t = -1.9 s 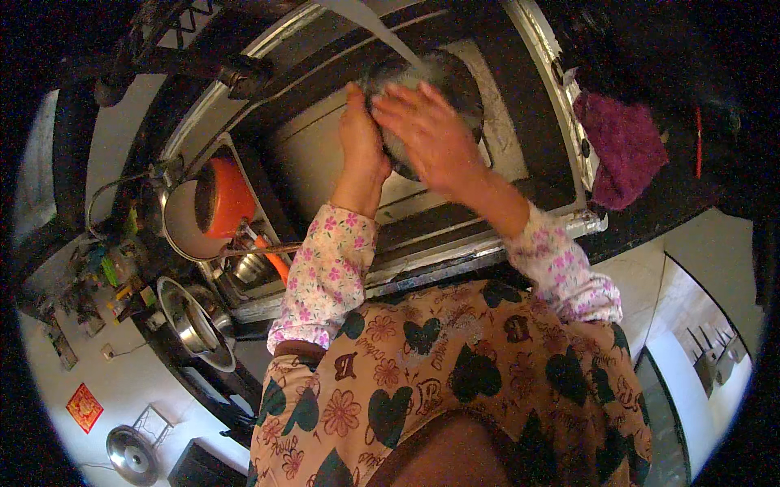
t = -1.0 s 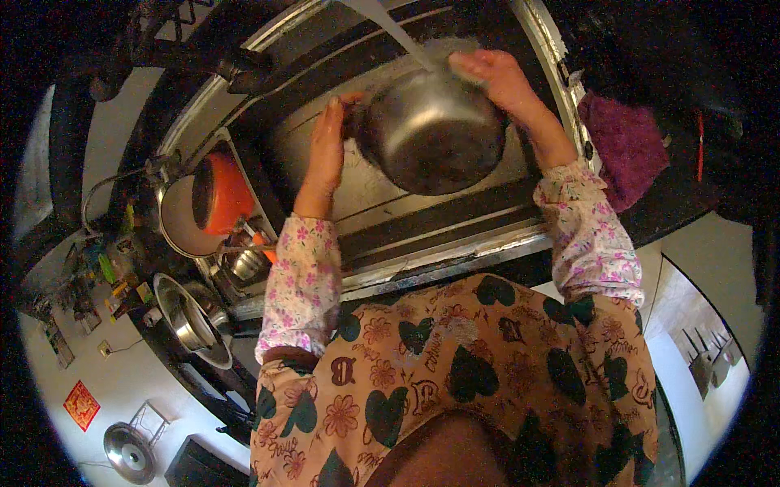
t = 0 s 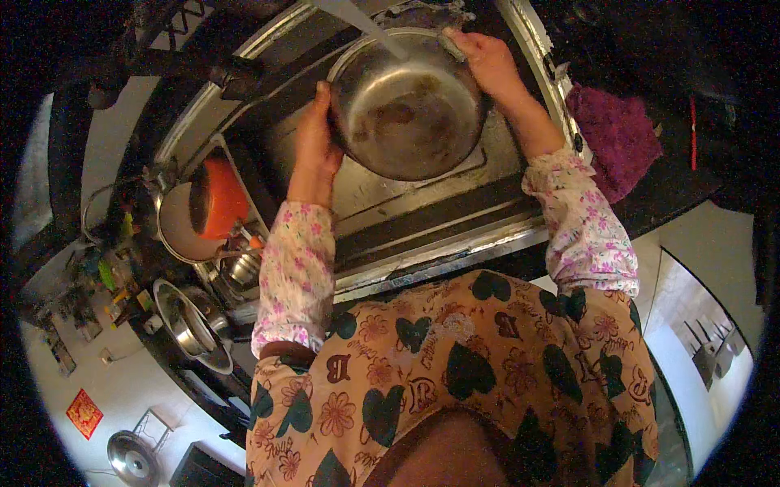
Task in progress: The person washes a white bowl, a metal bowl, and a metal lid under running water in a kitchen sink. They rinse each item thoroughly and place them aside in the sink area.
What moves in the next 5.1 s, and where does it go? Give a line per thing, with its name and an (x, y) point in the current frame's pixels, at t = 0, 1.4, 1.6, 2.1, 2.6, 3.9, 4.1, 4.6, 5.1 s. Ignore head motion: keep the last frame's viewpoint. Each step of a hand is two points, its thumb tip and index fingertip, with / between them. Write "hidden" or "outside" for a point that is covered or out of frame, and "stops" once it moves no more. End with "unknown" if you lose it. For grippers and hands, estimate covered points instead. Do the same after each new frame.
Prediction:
stainless steel bowl: (408, 105) (406, 111) (403, 118) (413, 107) (421, 98) (440, 125) (423, 130) (407, 91) (410, 111)
small grey dishcloth: (452, 45) hidden hidden hidden hidden hidden (421, 57) (417, 152) (448, 57)
left hand: (320, 85)/(342, 82) (337, 95)/(371, 115) (346, 98)/(371, 110) (334, 108)/(356, 92) (341, 123)/(349, 125) (376, 110)/(379, 101) (376, 116)/(371, 102) (364, 104)/(339, 88) (373, 102)/(357, 112)
right hand: (445, 38)/(446, 45) (398, 72)/(403, 43) (390, 77)/(387, 44) (373, 118)/(367, 72) (450, 59)/(451, 59) (394, 110)/(391, 97) (426, 64)/(424, 47) (425, 121)/(423, 116) (441, 71)/(443, 56)

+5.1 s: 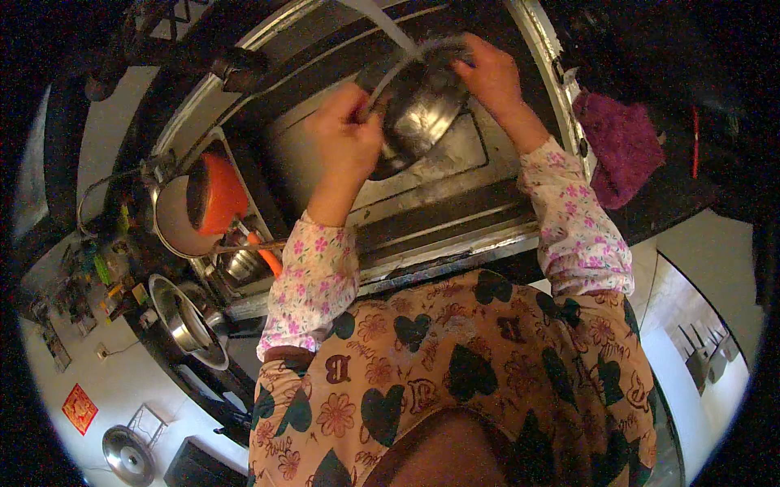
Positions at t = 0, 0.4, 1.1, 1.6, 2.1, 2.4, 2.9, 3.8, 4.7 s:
stainless steel bowl: (417, 110) (401, 87) (409, 81) (395, 103) (410, 106) (382, 101) (368, 139) (390, 135) (394, 130)
small grey dishcloth: (458, 56) (459, 97) (397, 169) (483, 120) (435, 82) (476, 123) (476, 123) hidden hidden
steel wool scrubber: hidden hidden hidden hidden hidden outside hidden (422, 123) (442, 111)
left hand: (380, 99)/(364, 108) (350, 100)/(328, 112) (354, 97)/(340, 119) (340, 117)/(324, 133) (354, 132)/(340, 142) (368, 138)/(361, 140) (317, 171)/(309, 175) (364, 148)/(352, 134) (368, 137)/(358, 119)
right hand: (449, 69)/(452, 55) (448, 102)/(449, 95) (405, 154)/(392, 154) (492, 125)/(490, 109) (434, 104)/(431, 96) outside unknown

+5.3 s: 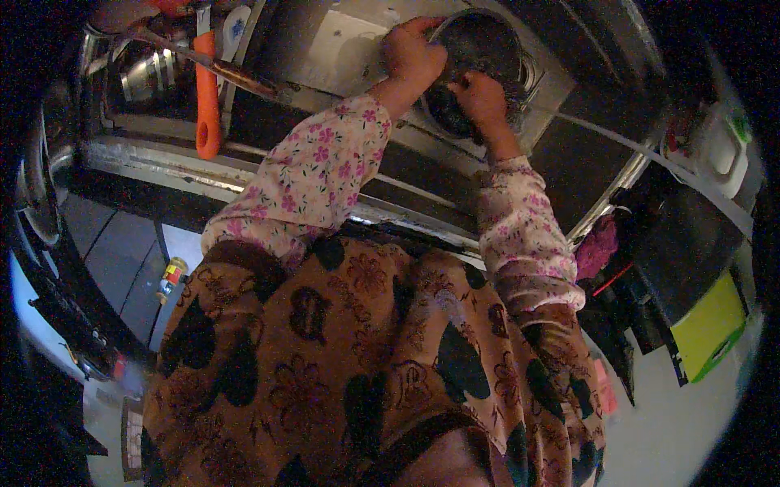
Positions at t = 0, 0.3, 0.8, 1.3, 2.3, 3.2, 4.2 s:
stainless steel bowl: (475, 71) (479, 71) (478, 68) (479, 67) (483, 65) (486, 63) (526, 103)
steel wool scrubber: (490, 80) (493, 81) (503, 75) (508, 77) (508, 83) (512, 77) (532, 153)
left hand: (440, 47)/(441, 25) (444, 46)/(446, 24) (444, 43)/(447, 20) (444, 45)/(445, 23) (451, 45)/(451, 20) (453, 44)/(453, 21) (518, 92)/(534, 69)
right hand: (455, 81)/(470, 82) (457, 86)/(471, 84) (459, 79)/(478, 76) (459, 82)/(477, 81) (462, 75)/(481, 73) (465, 76)/(483, 75) (491, 93)/(500, 89)

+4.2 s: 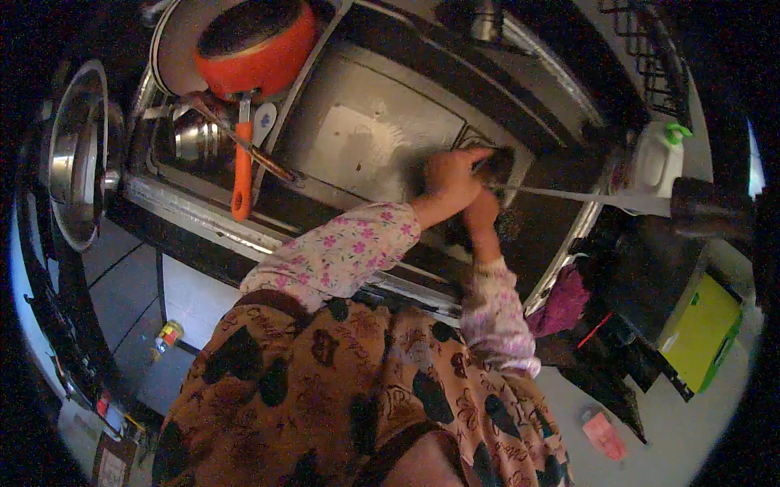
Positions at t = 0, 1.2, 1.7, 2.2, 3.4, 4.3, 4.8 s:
stainless steel bowl: (483, 183) (508, 171) (530, 177) (528, 174) (489, 175) (523, 203) (507, 170)
small grey dishcloth: hidden (489, 256) (485, 221) (538, 217) (550, 157) (571, 200) (582, 228)
steel wool scrubber: (500, 226) (657, 31) hidden hidden hidden hidden hidden
left hand: (475, 175)/(487, 154) (547, 210)/(562, 212) (552, 203)/(553, 201) (523, 159)/(534, 165) (485, 128)/(488, 141) (512, 133)/(510, 152) (465, 112)/(460, 127)
right hand: (459, 180)/(468, 175) (725, 181)/(723, 164) (482, 225)/(494, 210) (526, 220)/(533, 212) (534, 149)/(524, 139) (514, 186)/(537, 158) (563, 206)/(557, 194)

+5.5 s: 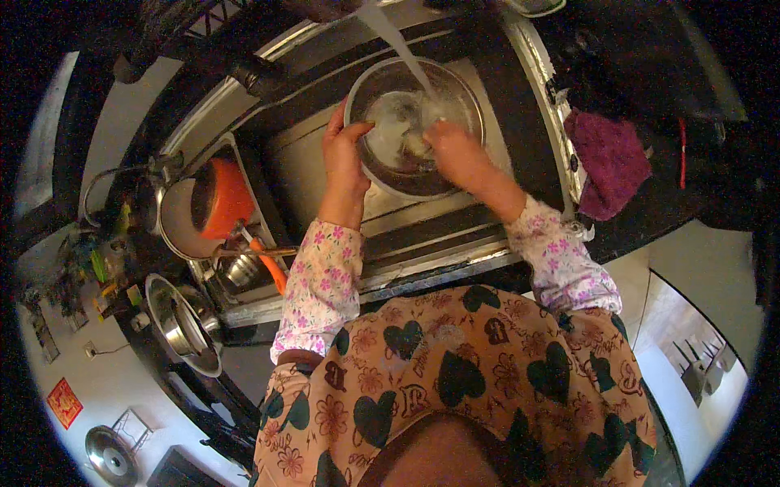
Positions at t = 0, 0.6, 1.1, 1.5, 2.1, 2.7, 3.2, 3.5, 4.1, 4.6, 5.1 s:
stainless steel bowl: (414, 127) (444, 145) (413, 130) (410, 136) (414, 101) (407, 111) (409, 110) (439, 129) (458, 109) (407, 137) (409, 89)
small grey dishcloth: (422, 136) (414, 121) (460, 81) (419, 71) (437, 141) (461, 92) (427, 122) (438, 121) (456, 119) (455, 177) (455, 177)
left hand: (368, 125)/(357, 100) (398, 117)/(391, 104) (374, 137)/(366, 98) (369, 135)/(357, 123) (375, 104)/(350, 131) (362, 110)/(341, 131) (365, 114)/(349, 135) (394, 123)/(375, 129) (435, 98)/(414, 106) (433, 88)/(427, 91) (389, 183)/(384, 177)
right hand: (429, 154)/(416, 138) (410, 127)/(409, 112) (450, 90)/(460, 83) (432, 95)/(431, 88) (443, 117)/(454, 122) (453, 87)/(467, 87) (434, 125)/(432, 110) (392, 123)/(396, 106) (455, 133)/(461, 126) (484, 79)/(462, 88) (438, 53)/(443, 44)

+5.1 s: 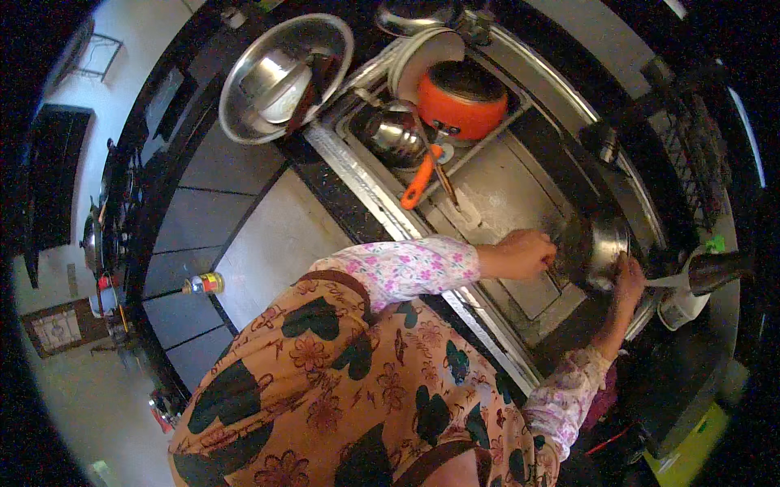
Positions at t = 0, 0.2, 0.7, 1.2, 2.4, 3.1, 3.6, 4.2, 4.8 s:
stainless steel bowl: (595, 248) (604, 260) (620, 276) (503, 114) (466, 112) stops
small grey dishcloth: (531, 300) hidden hidden hidden (527, 313) (495, 238) (466, 183) (503, 226) (540, 286)
left hand: (544, 268)/(545, 262) (493, 225)/(490, 221) (414, 175)/(416, 168) (364, 162)/(362, 157) (356, 173)/(353, 157) stops
right hand: (621, 260)/(624, 258) (625, 259)/(629, 260) (646, 284)/(644, 286) (571, 151)/(569, 146) (525, 318)/(526, 311) (472, 167)/(469, 156) (469, 178)/(471, 169) (509, 230)/(507, 221) (546, 289)/(545, 284)

